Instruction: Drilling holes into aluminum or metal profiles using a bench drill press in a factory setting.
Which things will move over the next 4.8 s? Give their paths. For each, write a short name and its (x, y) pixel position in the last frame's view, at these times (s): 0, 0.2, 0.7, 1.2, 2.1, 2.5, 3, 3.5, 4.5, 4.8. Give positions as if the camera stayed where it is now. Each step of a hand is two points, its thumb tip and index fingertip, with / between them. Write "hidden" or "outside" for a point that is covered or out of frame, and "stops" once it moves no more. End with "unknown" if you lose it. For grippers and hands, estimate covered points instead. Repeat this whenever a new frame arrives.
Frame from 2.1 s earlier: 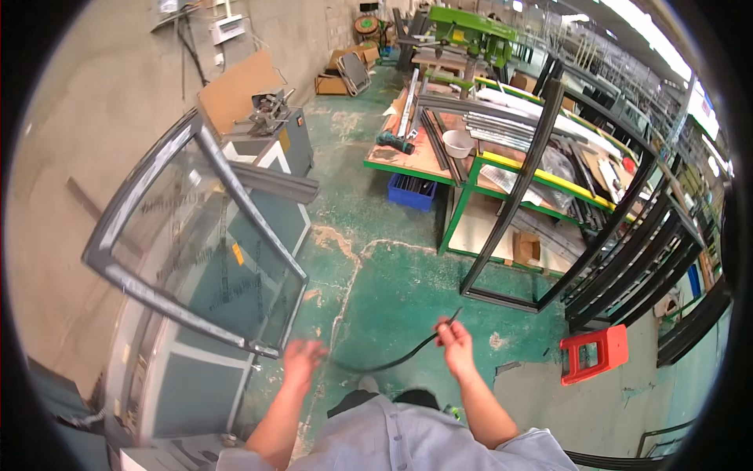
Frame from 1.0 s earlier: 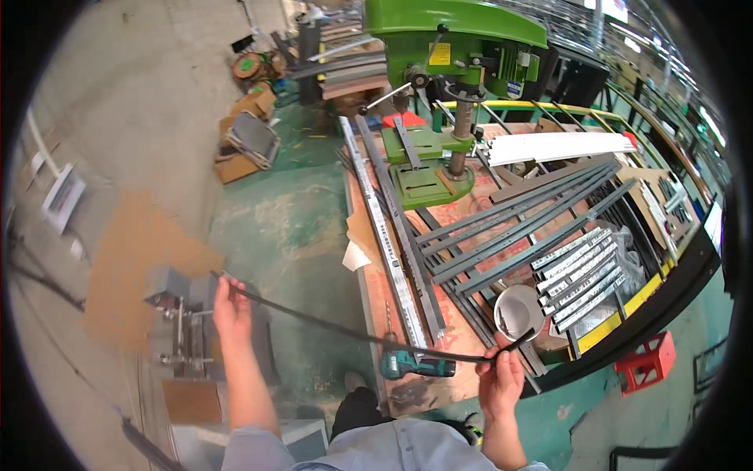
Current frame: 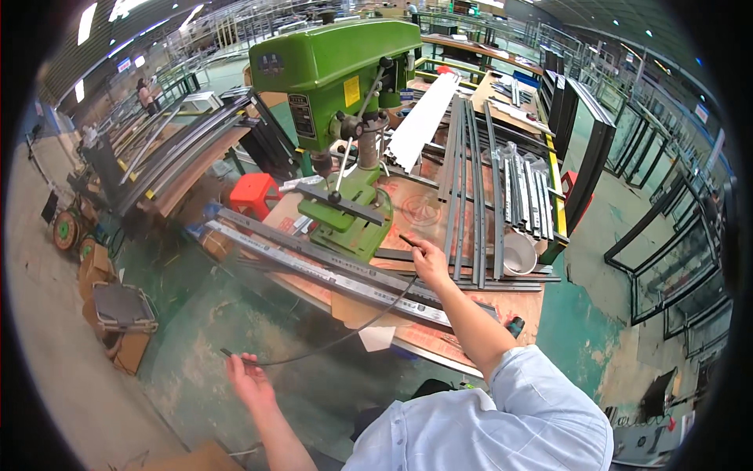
black rubber strip: (347, 337) (336, 312) (313, 272) (330, 246) (325, 251) (328, 240) (327, 240) (329, 237) (332, 239) (335, 240)
left hand: (232, 357)/(231, 353) (226, 319)/(223, 316) (223, 237)/(223, 236) (291, 196)/(296, 196) (297, 210)/(306, 203) (295, 200)/(301, 198) (297, 203)/(304, 202) (295, 201)/(303, 199) (297, 201)/(302, 202) (304, 199)/(309, 199)
right hand: (415, 249)/(414, 241) (403, 233)/(404, 230) (394, 239)/(394, 232) (409, 249)/(413, 244) (397, 249)/(409, 244) (399, 247)/(405, 241) (398, 244)/(400, 239) (394, 245)/(401, 240) (401, 249)/(408, 247) (405, 247)/(409, 244)

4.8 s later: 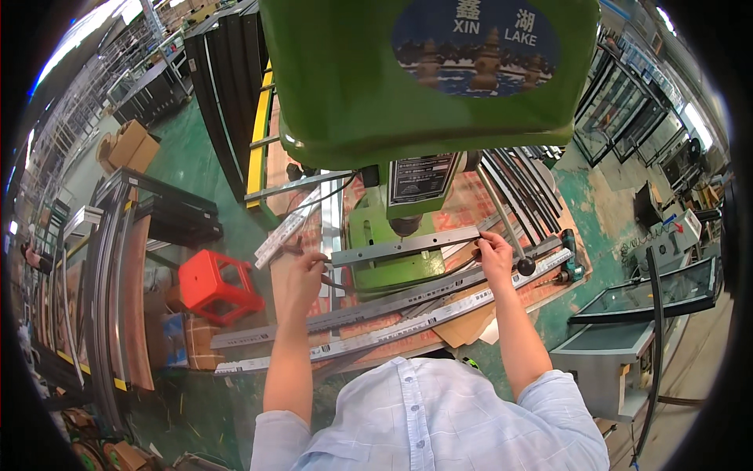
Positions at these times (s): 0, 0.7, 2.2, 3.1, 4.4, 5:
black rubber strip: (406, 284) (406, 293) (406, 282) (384, 263) (432, 325) (429, 322)
left hand: (321, 263)/(326, 259) (330, 270)/(332, 265) (322, 267)/(324, 261) (297, 263)/(297, 257) (348, 329)/(352, 319) (340, 300)/(340, 279)
right hand: (480, 239)/(477, 233) (480, 238)/(479, 235) (474, 251)/(483, 231) (476, 243)/(479, 235) (519, 248)/(523, 238) (515, 245)/(519, 235)

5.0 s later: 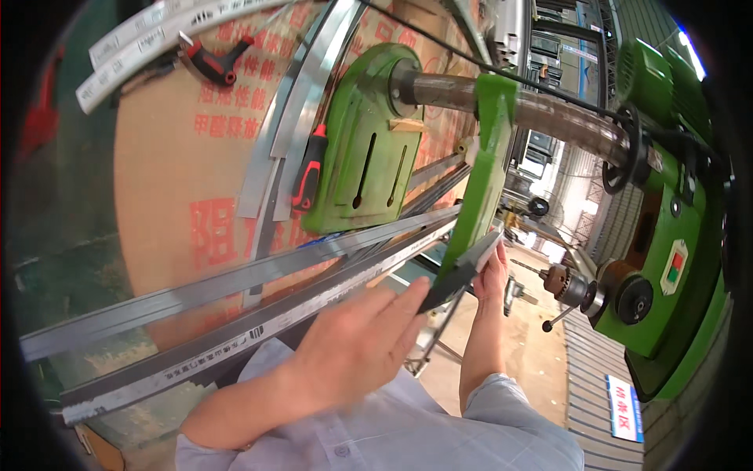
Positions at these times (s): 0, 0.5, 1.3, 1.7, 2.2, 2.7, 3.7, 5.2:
black rubber strip: (445, 320) (413, 267) (397, 269) (411, 272) (425, 265) (430, 250) (420, 221) (400, 199)
left hand: (413, 324)/(424, 282) (401, 292)/(400, 260) (356, 274)/(354, 251) (386, 285)/(380, 277) (367, 291)/(354, 271) (362, 263)/(366, 246) (339, 237)/(337, 209) (382, 195)/(367, 171)
right hand: (492, 244)/(492, 232) (469, 230)/(473, 222) (459, 217)/(457, 208) (461, 213)/(459, 204) (470, 222)/(468, 214) (471, 222)/(465, 212) (465, 211)/(462, 202) (455, 192)/(453, 185)

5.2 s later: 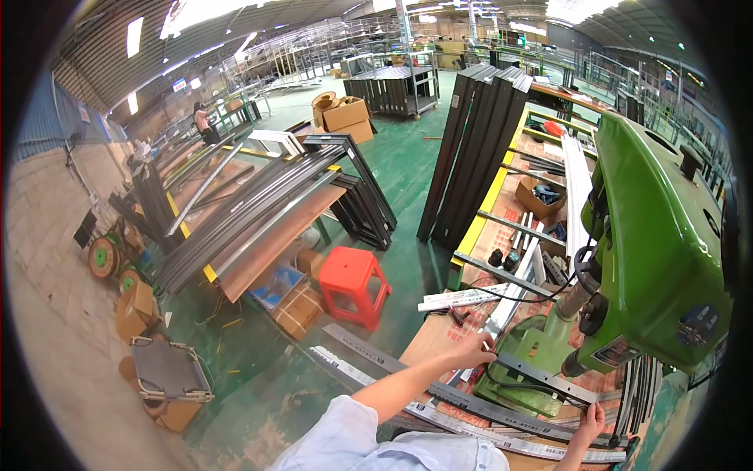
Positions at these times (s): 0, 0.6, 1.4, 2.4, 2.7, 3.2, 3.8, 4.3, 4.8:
left hand: (492, 353)/(492, 349) (487, 359)/(488, 354) (483, 355)/(486, 354) (486, 354)/(489, 355) (487, 354)/(491, 354) (483, 360)/(486, 358) (479, 347)/(483, 347) (478, 359)/(484, 353) (480, 358)/(484, 355)

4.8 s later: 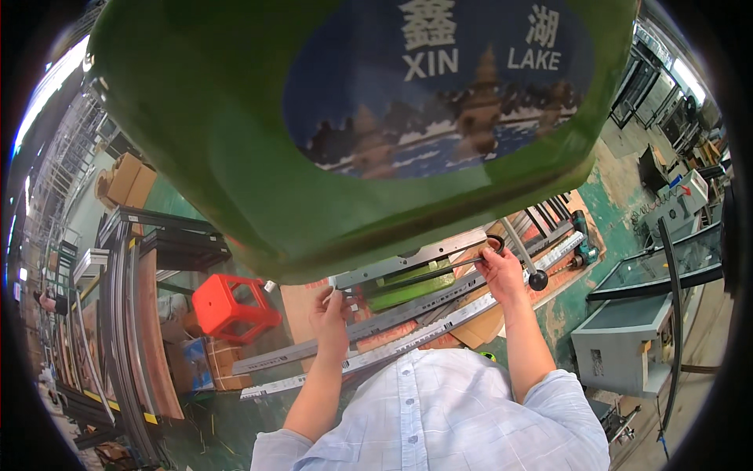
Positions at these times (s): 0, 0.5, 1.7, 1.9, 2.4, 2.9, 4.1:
black rubber strip: (414, 280) (405, 284) (414, 269) (423, 266) (428, 263) (444, 256) (454, 263)
left hand: (335, 294)/(338, 287) (330, 288)/(334, 286) (337, 290)/(326, 278) (341, 286)/(334, 272) (354, 292)/(356, 281) (415, 281)/(420, 272) (430, 267)/(429, 256)
right hand: (488, 249)/(490, 241) (472, 255)/(473, 247) (477, 240)/(481, 230) (475, 240)/(478, 227) (477, 235)/(477, 223) (475, 239)/(475, 221) (471, 239)/(468, 234)

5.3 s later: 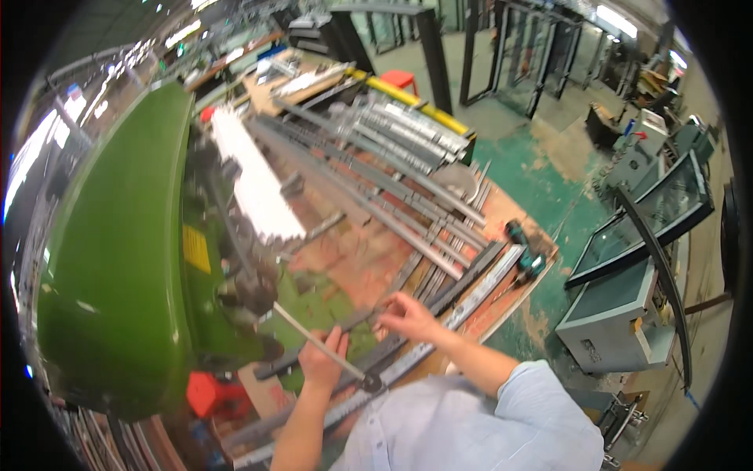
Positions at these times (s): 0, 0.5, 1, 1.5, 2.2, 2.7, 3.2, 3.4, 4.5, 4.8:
long curved gray metal profile: (382, 351) (382, 351) (382, 351) (382, 351) (382, 351) (382, 351) (382, 351) (382, 351) (377, 357) (350, 391)
left hand: (344, 340)/(338, 331) (349, 336)/(342, 328) (348, 334)/(340, 326) (359, 330)/(350, 320) (367, 326)/(356, 308) (375, 321)/(358, 304) (278, 378)/(254, 371) (272, 375)/(255, 372) (329, 400)/(317, 382) (306, 425)/(295, 415)
right hand: (379, 321)/(379, 308) (378, 320)/(376, 310) (376, 320)/(375, 307) (378, 319)/(375, 309) (375, 321)/(372, 313) (381, 315)/(379, 310) (380, 312)/(380, 306) (381, 315)/(380, 307) (431, 322)/(427, 308) (439, 335)/(437, 313)

